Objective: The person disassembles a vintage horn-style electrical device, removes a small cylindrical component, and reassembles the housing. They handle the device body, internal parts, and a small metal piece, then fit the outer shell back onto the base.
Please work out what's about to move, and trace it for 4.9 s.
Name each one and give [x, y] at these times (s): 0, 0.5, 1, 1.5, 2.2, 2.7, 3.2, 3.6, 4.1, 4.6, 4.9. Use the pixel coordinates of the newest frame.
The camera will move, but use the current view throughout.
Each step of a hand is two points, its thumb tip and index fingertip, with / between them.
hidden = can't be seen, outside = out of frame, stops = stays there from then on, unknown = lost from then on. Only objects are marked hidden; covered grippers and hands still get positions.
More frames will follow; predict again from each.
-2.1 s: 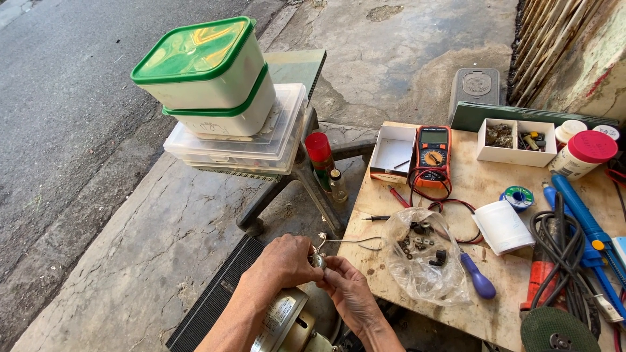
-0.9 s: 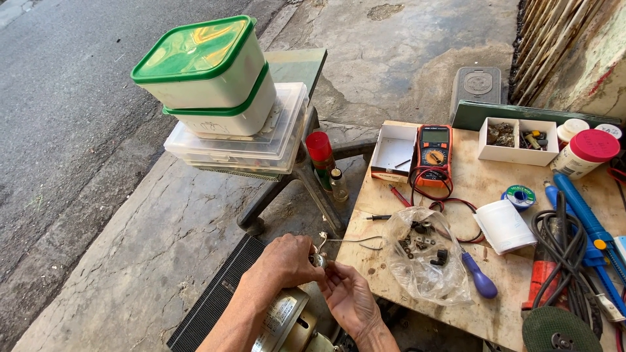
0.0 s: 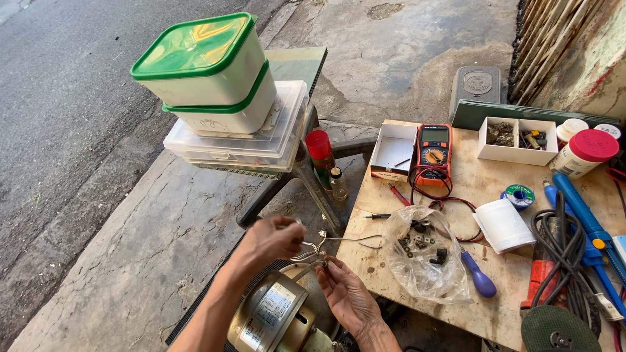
small round metal cap: [296, 227] [256, 270] [278, 324] [304, 332] outside outside outside outside [409, 349] [410, 345] [411, 343]
small dark metal piece: [324, 261] [344, 262] [370, 265] stops
left hand: [304, 229]/[302, 227] [245, 278]/[267, 251] [249, 328]/[281, 301] [274, 332]/[314, 305] outside/[378, 348] outside/[379, 343] outside/[400, 336] outside/[402, 331] outside/[405, 335] outside/[407, 337] outside/[406, 336]
right hand: [331, 267]/[328, 259] [347, 266]/[347, 260] [372, 259]/[370, 258] [363, 263]/[354, 259] [383, 338]/[366, 324] outside/[399, 342] [428, 346]/[421, 332] [431, 350]/[419, 336] [432, 341]/[409, 322] stops

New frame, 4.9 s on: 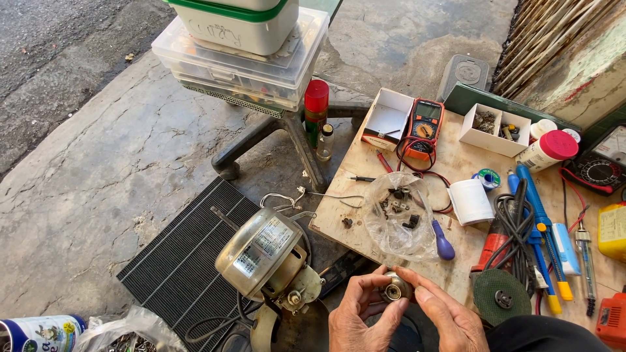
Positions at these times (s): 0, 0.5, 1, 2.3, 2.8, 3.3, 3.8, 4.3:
vintage metal fan motor body with base: [262, 253] [262, 253] [262, 253] [262, 255] [181, 247] [125, 264] [121, 262] [119, 259]
dome-shaped metal motor cover: [291, 330] [291, 330] [291, 330] hidden [239, 328] outside outside outside
small round metal cap: [395, 288] [392, 290] [391, 282] [305, 261] [265, 258] [205, 289] [197, 287] [197, 278]
left hand: [408, 300]/[390, 282] [407, 299]/[388, 273] [389, 278]/[380, 270] [292, 255]/[226, 209] [186, 235]/[146, 210] [100, 251]/[86, 230] [91, 251]/[82, 230] [88, 247]/[81, 226]
right hand: [419, 287]/[394, 269] [415, 288]/[391, 273] [388, 305]/[394, 263] [317, 246]/[304, 253] [273, 252]/[267, 248] [211, 273]/[206, 273] [206, 272]/[196, 269] [203, 264]/[193, 266]

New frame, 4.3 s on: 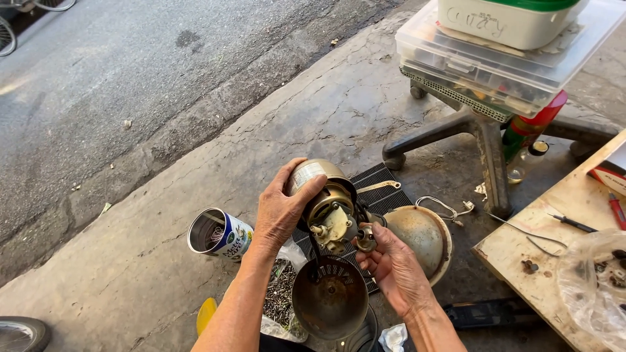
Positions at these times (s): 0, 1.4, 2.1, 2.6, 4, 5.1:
vintage metal fan motor body with base: [324, 197] [324, 199] [320, 199] [311, 196] stops
dome-shaped metal motor cover: [330, 297] [328, 302] [320, 302] [312, 295] stops
small round metal cap: [365, 238] [366, 242] [363, 246] [353, 235] [363, 232] [460, 252]
left hand: [321, 178]/[310, 162] [323, 181]/[309, 164] [319, 184]/[310, 168] [302, 176]/[296, 162] [301, 177]/[294, 163] [307, 175]/[296, 161]
right hand: [376, 228]/[363, 226] [371, 242]/[362, 228] [370, 244]/[359, 235] [366, 239]/[356, 221] [378, 231]/[366, 229] [441, 251]/[472, 223]

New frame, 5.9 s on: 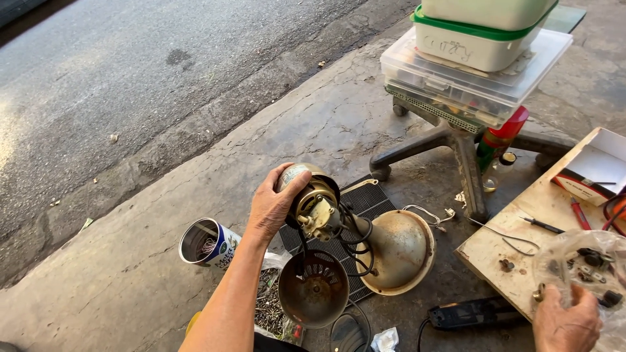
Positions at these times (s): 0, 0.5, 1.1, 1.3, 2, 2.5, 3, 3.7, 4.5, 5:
vintage metal fan motor body with base: [310, 198] [314, 195] [315, 192] [314, 192] [311, 194] [311, 195] [320, 191] [325, 195] [365, 189] [427, 222]
dome-shaped metal motor cover: [313, 288] [320, 286] [326, 287] [325, 287] [344, 270] [345, 271] [346, 258] [369, 246] [402, 230] [466, 271]
left hand: [306, 174]/[297, 165] [311, 171]/[301, 164] [312, 170]/[301, 161] [310, 169]/[299, 161] [307, 171]/[297, 164] [309, 169]/[298, 164] [318, 164]/[306, 161] [327, 175]/[314, 173] [358, 173]/[358, 165] [369, 205]/[363, 195]
right hand: [553, 285]/[572, 288] [343, 347]/[361, 311] [357, 281]/[357, 293] [351, 279]/[328, 271] [376, 282]/[343, 292] [361, 291]/[372, 278] [340, 288]/[382, 259] [355, 285]/[412, 226] [402, 256]/[440, 206] [467, 294]/[517, 261]

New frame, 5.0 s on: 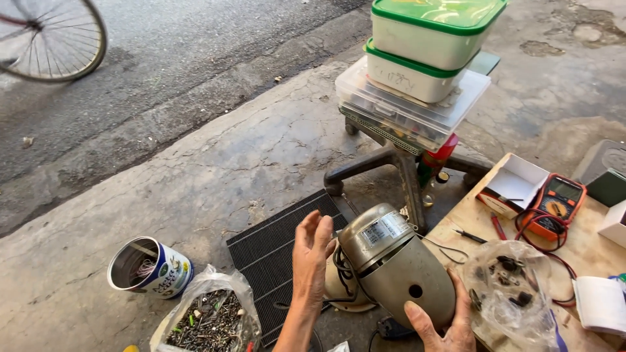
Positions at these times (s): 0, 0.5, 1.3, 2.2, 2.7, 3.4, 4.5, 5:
vintage metal fan motor body with base: [377, 238] [378, 242] [377, 239] [378, 237] [360, 212] [327, 196] [349, 211] [372, 219]
dome-shaped metal motor cover: [411, 284] [403, 294] [409, 290] [418, 281] [393, 253] [368, 236] [384, 246] [407, 273]
left hand: [324, 223]/[317, 212] [362, 217]/[373, 214] [356, 219]/[373, 231] [365, 219]/[373, 207] [340, 192]/[347, 200] [329, 202]/[316, 182] [349, 264]/[363, 182] [365, 293]/[411, 216]
right hand: [412, 305]/[452, 271] [382, 330]/[448, 282] [389, 320]/[452, 278] [401, 314]/[454, 259] [372, 289]/[436, 235] [356, 275]/[403, 215] [367, 286]/[418, 229] [391, 315]/[441, 250]

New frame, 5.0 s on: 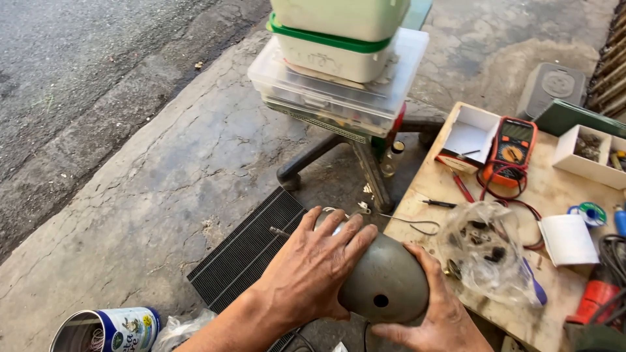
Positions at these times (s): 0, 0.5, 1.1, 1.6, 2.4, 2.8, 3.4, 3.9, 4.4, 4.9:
vintage metal fan motor body with base: [333, 233] [358, 245] [348, 249] [317, 253] [282, 223] [231, 205] [213, 200] [207, 196] [207, 195] [214, 188]
dome-shaped metal motor cover: [383, 281] [389, 280] [383, 282] [373, 280] [325, 261] [265, 234] [240, 222] [234, 219] stops
left hand: [344, 324]/[373, 229] [363, 320]/[384, 237] [356, 324]/[387, 235] [338, 326]/[297, 229] [331, 296]/[255, 210] [291, 269]/[217, 192] [226, 232]/[189, 178] [226, 225]/[190, 177] [225, 222]/[188, 177] [228, 220]/[189, 177]
right hand: [377, 332]/[413, 246] [384, 328]/[407, 243] [379, 332]/[406, 247] [369, 328]/[398, 245] [307, 302]/[358, 225] [257, 284]/[305, 202] [311, 288]/[327, 243] [526, 283]/[515, 257] [449, 246]/[440, 237] [453, 290]/[447, 276]

